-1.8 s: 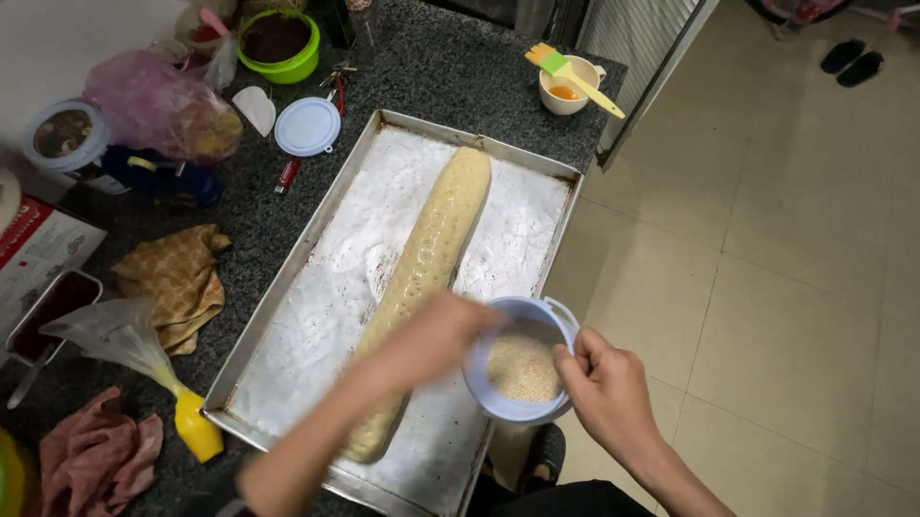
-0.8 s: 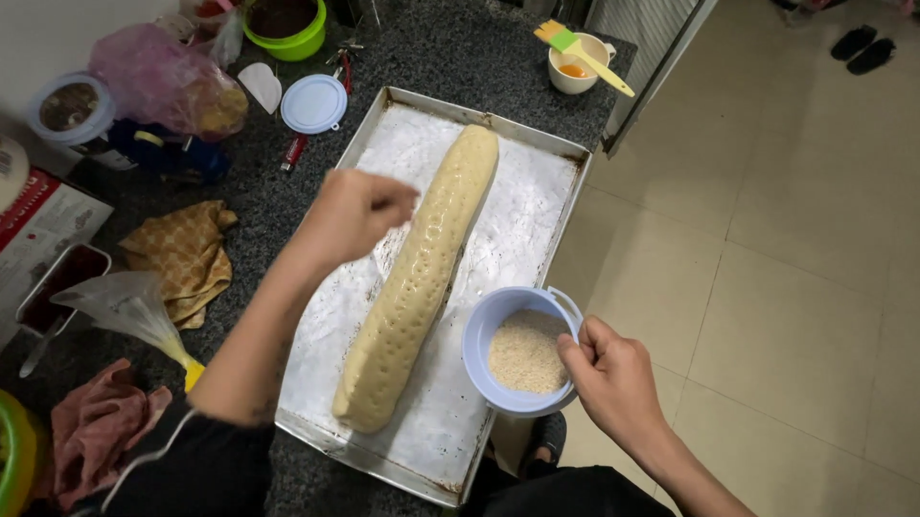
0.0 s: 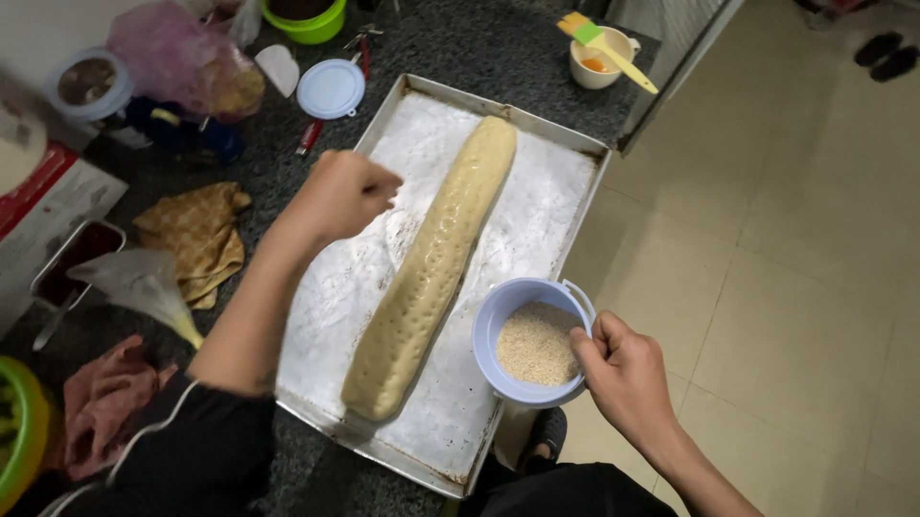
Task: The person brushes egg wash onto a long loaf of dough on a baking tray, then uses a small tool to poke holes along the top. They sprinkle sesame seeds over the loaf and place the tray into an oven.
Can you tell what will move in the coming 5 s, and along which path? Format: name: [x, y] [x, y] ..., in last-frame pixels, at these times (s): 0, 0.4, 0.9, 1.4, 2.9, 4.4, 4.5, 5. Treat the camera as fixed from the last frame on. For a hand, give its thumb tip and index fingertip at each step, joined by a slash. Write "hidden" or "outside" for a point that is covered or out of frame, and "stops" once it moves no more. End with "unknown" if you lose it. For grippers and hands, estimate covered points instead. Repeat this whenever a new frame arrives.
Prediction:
small light blue bucket of sesame seeds: [533, 343] [533, 347] [524, 372] [528, 416] [533, 397] [495, 419] [497, 417] [511, 419]
left hand: [387, 195]/[362, 204] [381, 209]/[384, 210] [517, 392]/[526, 376] [539, 438]/[551, 423] [382, 238]/[395, 234] [381, 362]/[397, 351] [374, 357]/[389, 345] [348, 302]/[363, 286]
right hand: [579, 336]/[609, 365] [579, 340]/[611, 369] [562, 362]/[591, 388] [560, 397]/[599, 419] [581, 392]/[613, 428] [534, 411]/[558, 442] [541, 410]/[565, 443] [558, 412]/[579, 447]

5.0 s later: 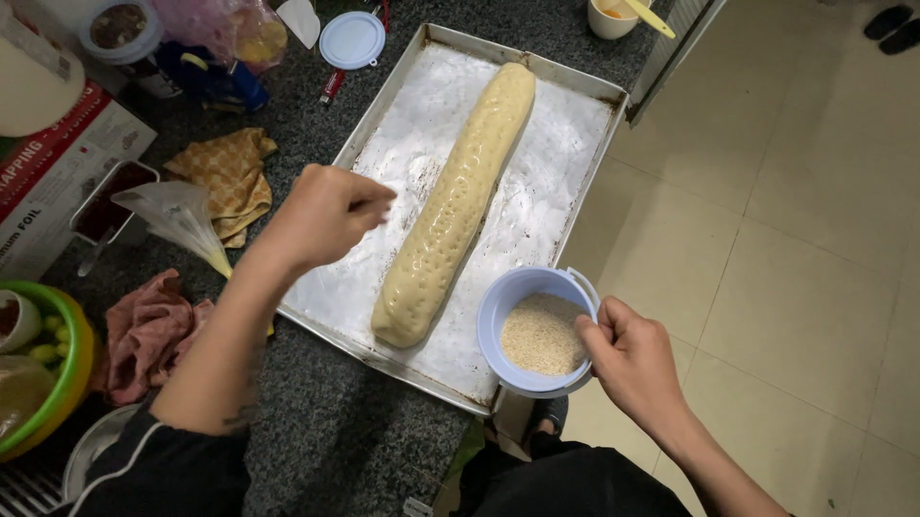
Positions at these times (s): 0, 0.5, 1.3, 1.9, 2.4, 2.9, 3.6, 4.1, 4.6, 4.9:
small light blue bucket of sesame seeds: [538, 332] [534, 331] [490, 358] [529, 341] [532, 341] [540, 336] [516, 356] [574, 314] [647, 260] [664, 194]
left hand: [383, 218]/[396, 204] [379, 241]/[393, 227] [464, 359]/[481, 353] [371, 274]/[386, 256] [350, 272]/[366, 254] [361, 254]/[376, 237] [526, 377]/[532, 381] [421, 209]/[427, 204] [421, 127]/[432, 129] [442, 103]/[456, 102]
right hand: [583, 323]/[604, 353] [577, 322]/[598, 352] [528, 344]/[540, 368] [576, 331]/[596, 361] [580, 331]/[601, 364] [587, 328]/[606, 361] [552, 340]/[589, 357] [614, 297]/[652, 313] [688, 245]/[725, 263] [709, 182]/[746, 197]

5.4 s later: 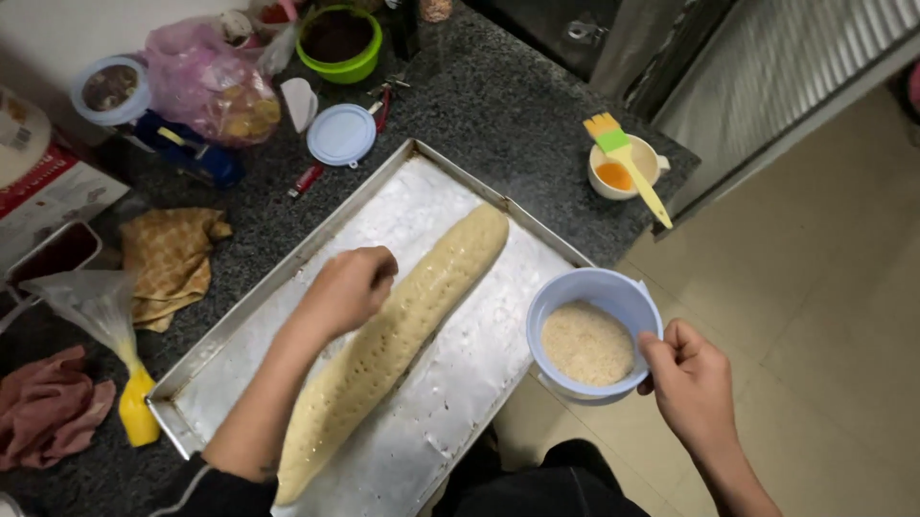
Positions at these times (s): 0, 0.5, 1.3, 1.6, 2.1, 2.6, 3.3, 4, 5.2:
small light blue bucket of sesame seeds: [592, 335] [561, 280] [602, 228] [606, 224] [609, 218] [597, 119] [497, 57] [509, 56] [509, 56]
metal baking tray: [374, 352] [374, 352] [374, 352] [374, 352] [374, 352] [374, 352] [374, 352] [374, 352] [404, 358]
left hand: [380, 282]/[391, 280] [519, 293]/[529, 275] [485, 197]/[489, 192] [451, 205]/[458, 199] [458, 197]/[479, 182] [471, 233]/[483, 222] [392, 359]/[379, 349] [272, 505]/[281, 497] [239, 500]/[248, 505]
right hand: [645, 339]/[676, 374] [591, 268]/[627, 281] [621, 218]/[660, 222] [631, 214]/[673, 220] [647, 211]/[681, 227] [632, 123]/[648, 139] [509, 77]/[500, 76] [498, 150]/[500, 168] [557, 374]/[559, 369]

